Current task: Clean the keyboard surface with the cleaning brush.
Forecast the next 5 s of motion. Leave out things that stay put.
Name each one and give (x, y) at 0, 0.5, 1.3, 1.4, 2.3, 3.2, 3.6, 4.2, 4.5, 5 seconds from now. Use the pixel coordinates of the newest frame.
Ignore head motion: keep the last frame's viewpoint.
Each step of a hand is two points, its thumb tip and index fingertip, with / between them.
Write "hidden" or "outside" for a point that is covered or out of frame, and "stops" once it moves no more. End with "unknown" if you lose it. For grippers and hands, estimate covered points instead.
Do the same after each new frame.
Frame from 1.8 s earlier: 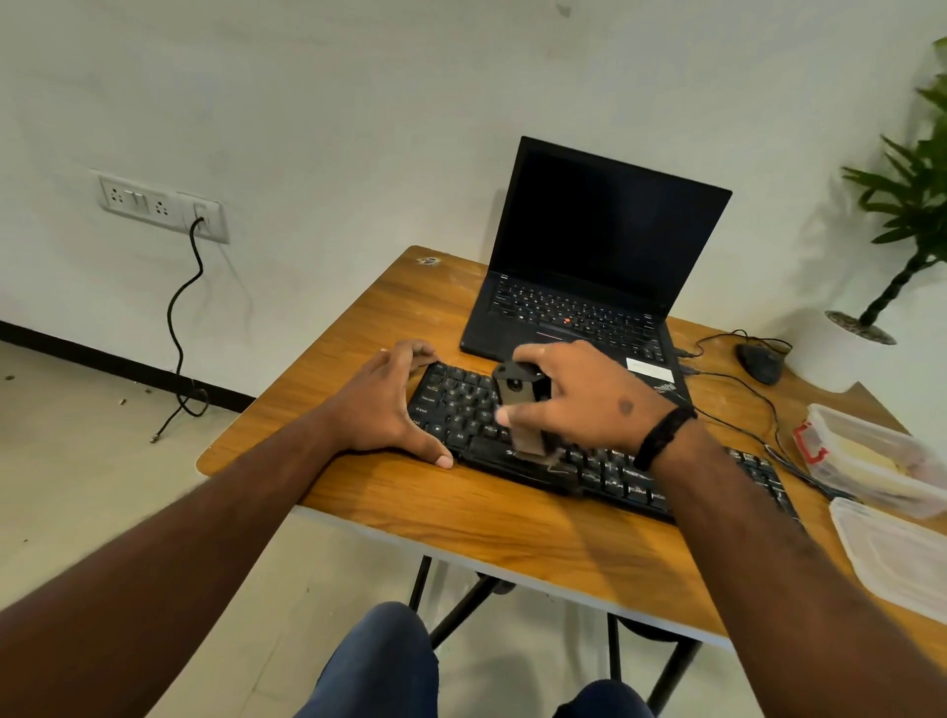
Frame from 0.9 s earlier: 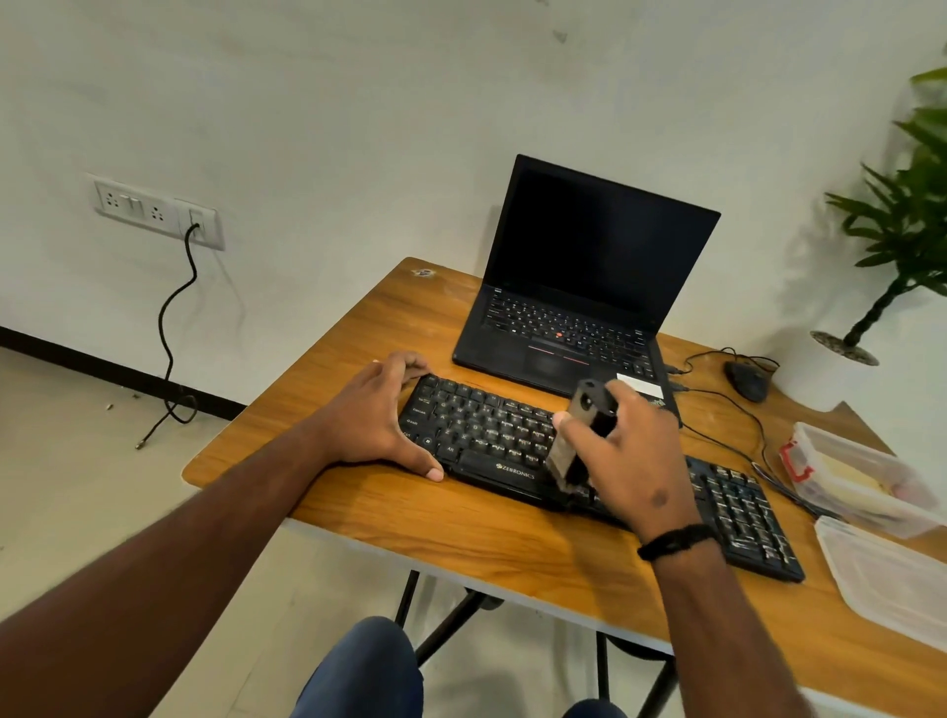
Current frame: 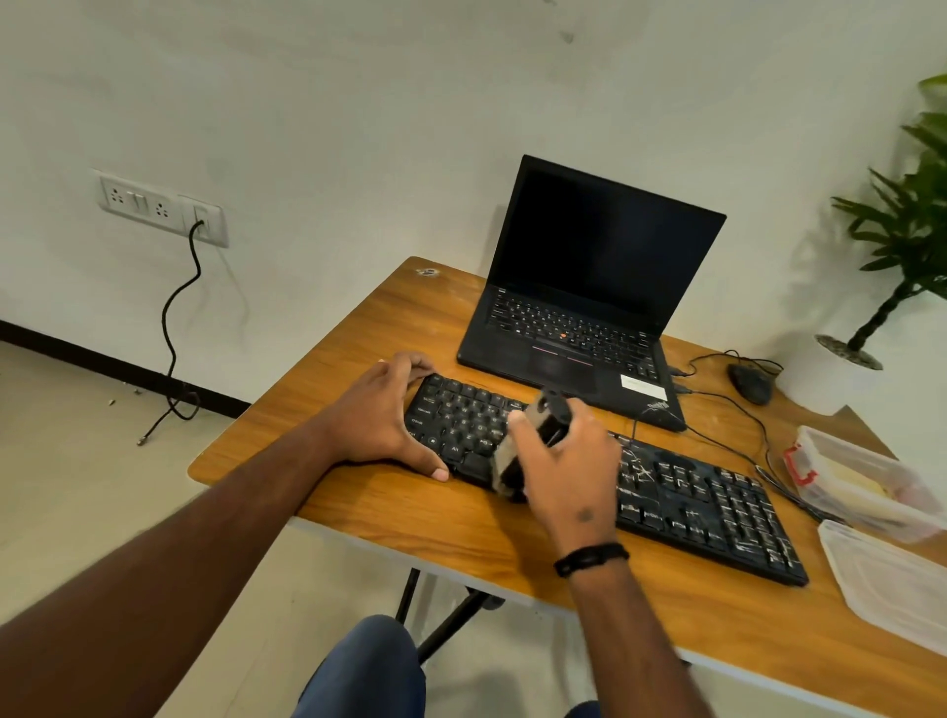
black and grey cleaning brush: (530, 441) (531, 426) (585, 384) (556, 383) (492, 390) (476, 393) (475, 371) (473, 368) (536, 340) (547, 355)
left hand: (446, 478)/(435, 364) (446, 477)/(436, 368) (467, 486)/(448, 351) stops
right hand: (517, 405)/(528, 409) (512, 402)/(527, 398) (568, 373)/(577, 383) (542, 365)/(551, 378) (467, 396)/(490, 401) (453, 399)/(474, 398) (449, 375)/(468, 380) (450, 369)/(470, 377) (513, 337)/(527, 333) (539, 330)/(561, 344)

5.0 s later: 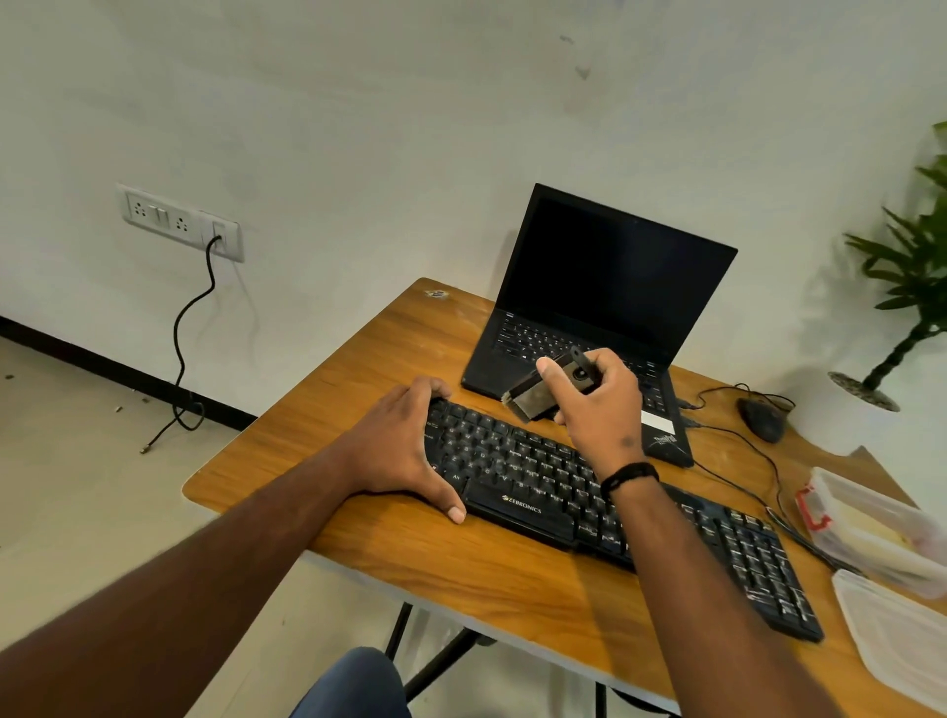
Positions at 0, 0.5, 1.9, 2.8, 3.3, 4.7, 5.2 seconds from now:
black and grey cleaning brush: (552, 385) (537, 384) (566, 415) (556, 407) (513, 395) (572, 421) (551, 428)
right hand: (544, 359)/(567, 374) (516, 364)/(535, 361) (550, 387)/(572, 401) (534, 385)/(554, 388) (490, 373)/(511, 381) (547, 408)/(557, 402) (528, 416)/(542, 426)

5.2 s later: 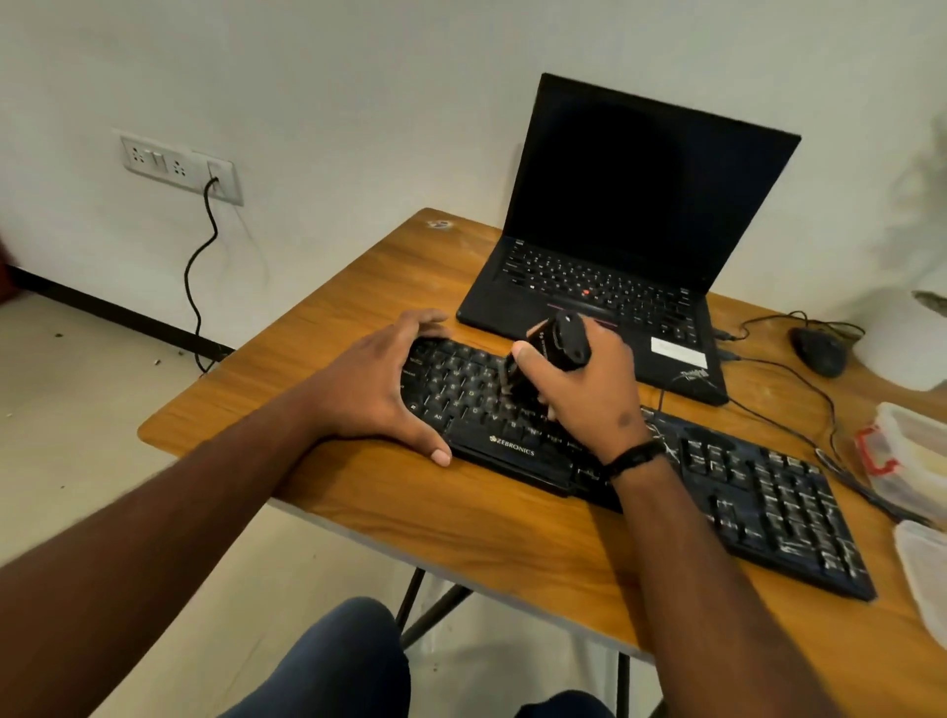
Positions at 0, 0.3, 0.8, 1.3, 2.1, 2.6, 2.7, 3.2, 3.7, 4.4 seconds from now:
black and grey cleaning brush: (546, 358) (540, 365) (535, 357) (517, 354) (551, 362) (575, 355) (577, 351) (578, 349) (569, 365) (575, 386)
left hand: (451, 466)/(453, 315) (450, 466)/(452, 317) (451, 464)/(452, 318) (448, 464)/(450, 317) (454, 478)/(484, 333) (499, 389)/(526, 355) (508, 389)/(524, 361) (463, 458)/(536, 363) (447, 469)/(531, 370) (414, 464)/(443, 310)
right hand: (517, 345)/(536, 357) (509, 353)/(532, 361) (500, 346)/(524, 354) (482, 346)/(511, 358) (524, 339)/(549, 362) (550, 329)/(569, 352) (555, 324)/(577, 352) (556, 325)/(583, 358) (540, 343)/(574, 370) (544, 352)/(584, 388)

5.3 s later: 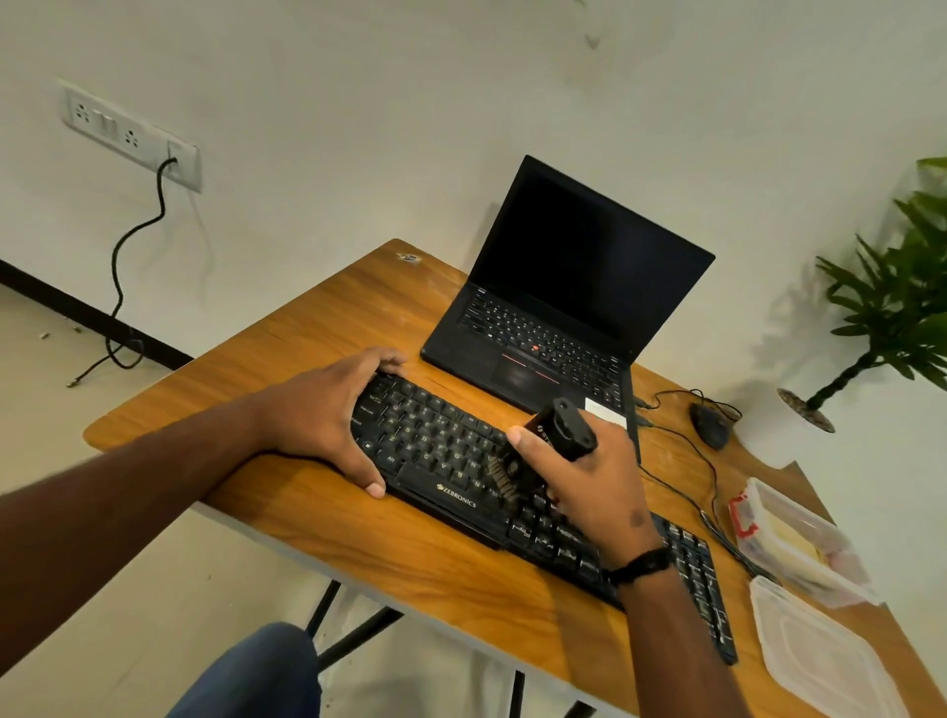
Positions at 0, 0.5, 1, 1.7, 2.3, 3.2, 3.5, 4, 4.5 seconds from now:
black and grey cleaning brush: (542, 446) (502, 440) (531, 418) (483, 412) (506, 391) (506, 448) (503, 458) (555, 444) (518, 481)
right hand: (513, 432)/(534, 452) (463, 441)/(502, 458) (503, 408)/(526, 434) (459, 390)/(486, 424) (482, 366)/(503, 400) (478, 454)/(501, 460) (479, 452)/(508, 466) (521, 431)/(550, 458) (484, 457)/(512, 491)

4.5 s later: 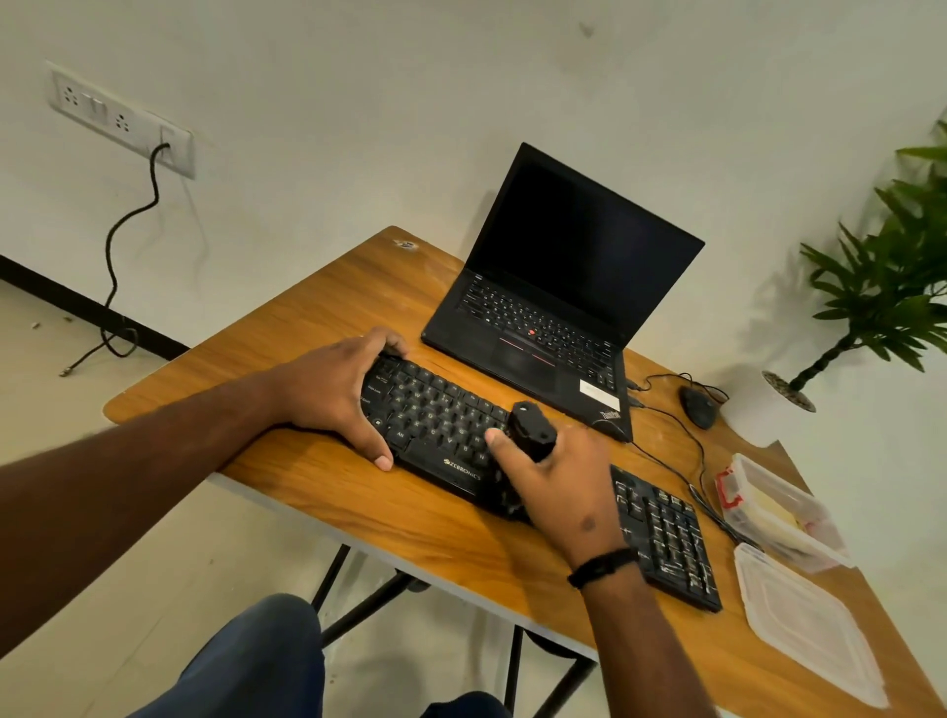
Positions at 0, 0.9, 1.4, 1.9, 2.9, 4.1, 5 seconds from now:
black and grey cleaning brush: (521, 452) (510, 403) (485, 428) (607, 443) (558, 397) (606, 445) (573, 420)
left hand: (386, 467)/(414, 354) (389, 467)/(413, 353) (387, 467)/(412, 353) (454, 497)/(472, 355) (502, 517)/(516, 382) stops
right hand: (489, 430)/(515, 462) (491, 375)/(504, 417) (461, 406)/(476, 430) (591, 421)/(601, 431) (533, 398)/(552, 398) (578, 427)/(598, 438) (544, 411)/(563, 417)

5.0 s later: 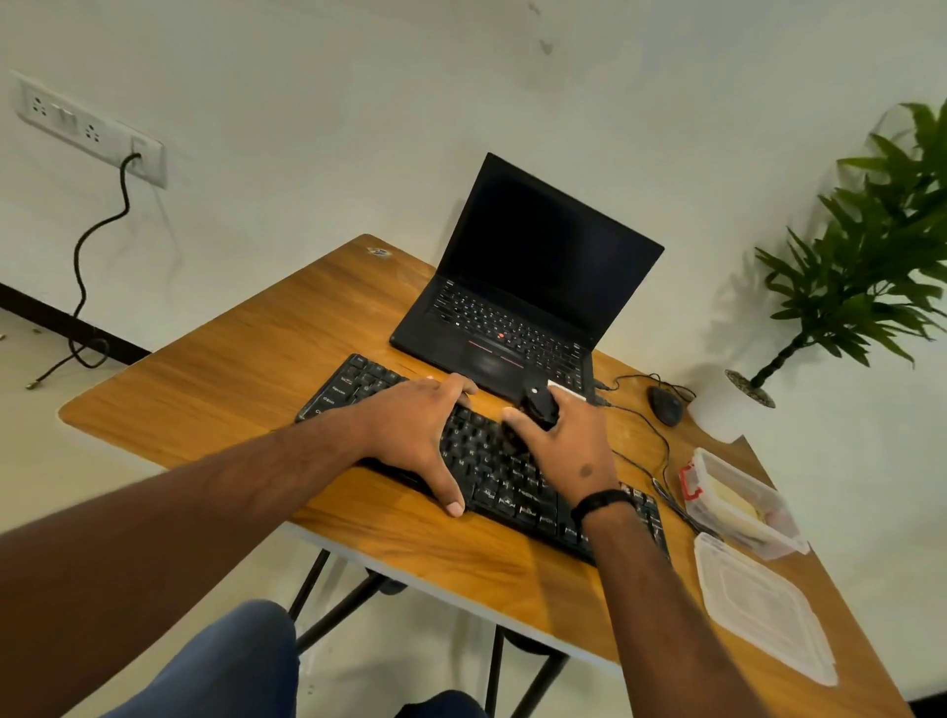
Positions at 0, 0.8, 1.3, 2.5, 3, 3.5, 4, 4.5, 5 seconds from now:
black and grey cleaning brush: (531, 416) (537, 429) (560, 424) (559, 440) (539, 440) (562, 429) (529, 433) (521, 433) (535, 414)
right hand: (503, 408)/(522, 414) (515, 418)/(531, 414) (545, 403)/(561, 414) (538, 425)/(554, 447) (522, 422)/(536, 438) (535, 414)/(551, 430) (505, 418)/(522, 426) (496, 425)/(517, 438) (507, 400)/(524, 416)

